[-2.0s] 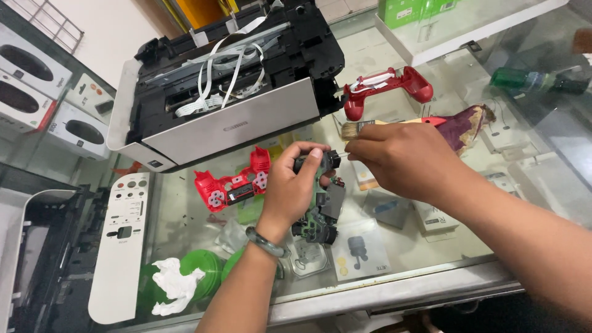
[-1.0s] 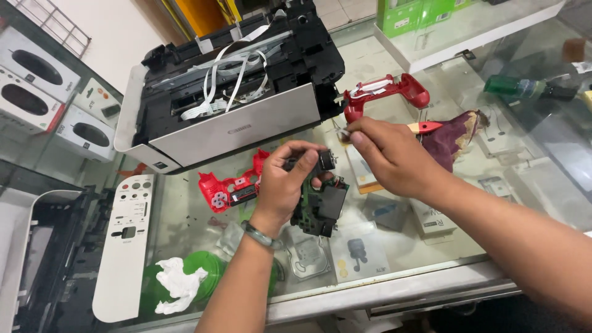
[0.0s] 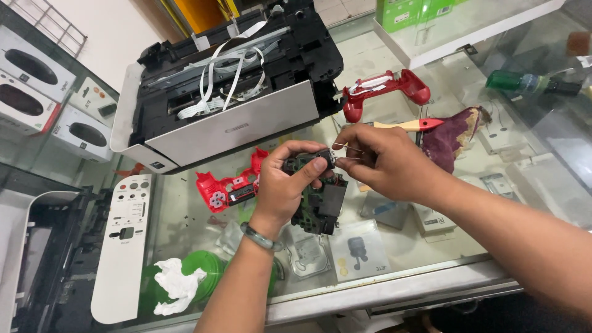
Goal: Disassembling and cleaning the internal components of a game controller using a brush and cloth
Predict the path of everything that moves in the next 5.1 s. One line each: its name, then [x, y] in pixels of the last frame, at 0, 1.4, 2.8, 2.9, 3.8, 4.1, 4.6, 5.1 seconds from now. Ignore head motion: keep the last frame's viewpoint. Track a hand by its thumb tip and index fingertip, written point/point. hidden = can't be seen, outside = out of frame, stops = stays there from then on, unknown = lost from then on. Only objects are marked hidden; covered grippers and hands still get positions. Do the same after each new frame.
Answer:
metal tweezers: [350, 153] [379, 146] [375, 160] [369, 141] [386, 123] stops
left hand: [324, 157]/[318, 149] [310, 146]/[312, 143] stops
right hand: [344, 161]/[336, 148] [367, 153]/[334, 138] [372, 165]/[332, 150] [370, 152]/[337, 128] [373, 154]/[342, 139] [370, 160]/[349, 155] [372, 160]/[341, 146] [366, 157]/[346, 149]

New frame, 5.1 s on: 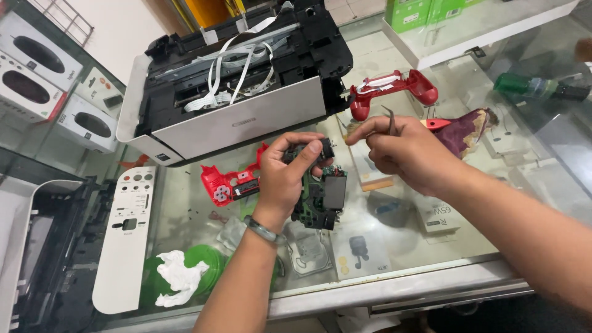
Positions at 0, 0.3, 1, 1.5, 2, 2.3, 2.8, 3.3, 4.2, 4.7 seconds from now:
green and black controller circuit assembly: [319, 185] [318, 186] [318, 188] [317, 186] [302, 177] [300, 178] [308, 160] [304, 154] [301, 151] [299, 147]
metal tweezers: [390, 123] [386, 174] [379, 144] [382, 144] [365, 178] [344, 193] [350, 176] [363, 159] [357, 166] [343, 176]
left hand: [317, 142]/[316, 141] [313, 139]/[314, 141] [316, 140]/[316, 140] [314, 140]/[314, 140] [284, 130]/[287, 134] [279, 132]/[285, 141] [311, 143]/[280, 135] [310, 145]/[278, 128] [307, 145]/[272, 122] [316, 143]/[272, 119]
right hand: [373, 156]/[353, 146] [373, 160]/[337, 150] [378, 150]/[346, 132] [375, 152]/[344, 143] [345, 181]/[334, 185] [328, 211]/[328, 195] [331, 189]/[332, 175] [338, 163]/[332, 159] [339, 183]/[337, 167] [353, 177]/[347, 171]

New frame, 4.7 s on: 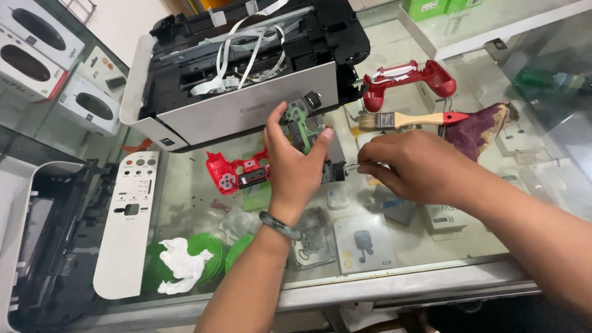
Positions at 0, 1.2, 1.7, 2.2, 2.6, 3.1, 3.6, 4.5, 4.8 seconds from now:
green and black controller circuit assembly: [312, 135] [318, 135] [321, 138] [326, 141] [340, 144] [338, 146] [341, 146] stops
metal tweezers: [355, 166] [353, 171] [353, 173] [393, 116] [375, 124] [390, 104] [377, 121] [384, 120] [378, 122]
left hand: [330, 131]/[284, 104] [336, 133]/[288, 103] [337, 136]/[292, 105] [340, 141]/[303, 102] [354, 149]/[327, 102] [353, 152]/[323, 105] [352, 153]/[326, 105] stops
right hand: [366, 168]/[360, 162] [365, 169]/[369, 174] [369, 169]/[374, 177] [385, 117]/[380, 108] [375, 121]/[373, 121] [392, 109]/[389, 100] [384, 122]/[382, 120] [383, 121]/[380, 112] [385, 123]/[383, 122]

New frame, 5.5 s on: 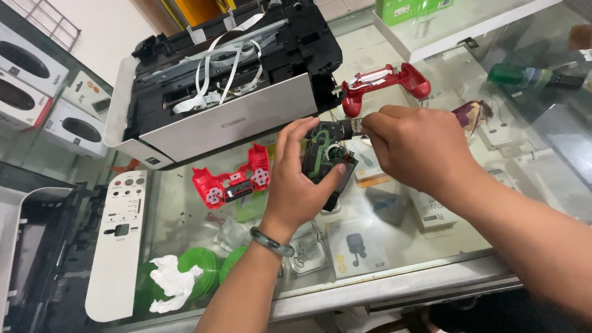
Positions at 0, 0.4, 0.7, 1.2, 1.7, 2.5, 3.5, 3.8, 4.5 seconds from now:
green and black controller circuit assembly: [328, 159] [321, 156] [321, 156] [318, 153] [316, 152] [319, 152] [324, 156] [328, 169] [314, 174]
metal tweezers: [359, 129] [364, 122] [373, 110] [363, 126] [428, 86] [365, 130] [370, 123] [367, 127] [362, 122]
left hand: [342, 166]/[317, 119] [329, 157]/[299, 116] [336, 161]/[305, 117] [333, 158]/[301, 115] [332, 157]/[298, 116] [333, 160]/[302, 116] [339, 164]/[304, 118] [329, 150]/[299, 123] [311, 145]/[307, 135]
right hand: [376, 124]/[377, 133] [362, 123]/[355, 114] [358, 120]/[345, 107] [354, 144]/[334, 118] [397, 114]/[377, 95] [359, 138]/[342, 116] [354, 128]/[345, 113] [354, 131]/[356, 138] [354, 130]/[354, 120]

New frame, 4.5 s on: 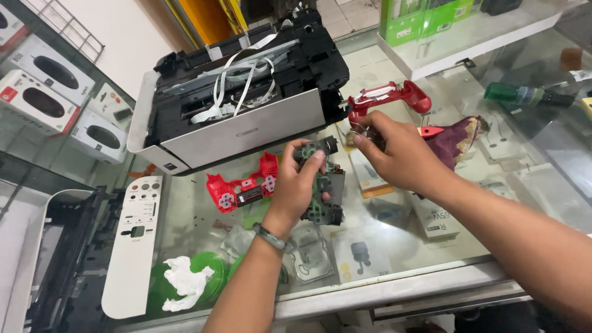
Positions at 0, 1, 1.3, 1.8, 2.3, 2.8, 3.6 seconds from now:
green and black controller circuit assembly: [322, 180] [325, 181] [320, 177] [311, 172] [313, 173] [316, 175] [326, 180]
metal tweezers: [367, 133] [361, 145] [360, 144] [354, 179] [380, 116] [373, 150] [395, 169]
maroon patterned cloth: [450, 142] [450, 142] [450, 142] [450, 142] [450, 142] [450, 142] [404, 113]
left hand: [319, 153]/[315, 144] [317, 147]/[317, 146] [308, 149]/[307, 143] [295, 148]/[293, 142] [298, 150]/[298, 140] [302, 144]/[302, 141] [314, 153]/[318, 144]
right hand: [360, 140]/[359, 131] [350, 152]/[350, 155] [351, 156]/[346, 145] [347, 186]/[341, 185] [385, 128]/[378, 115] [372, 143]/[369, 135] [405, 112]/[421, 117]

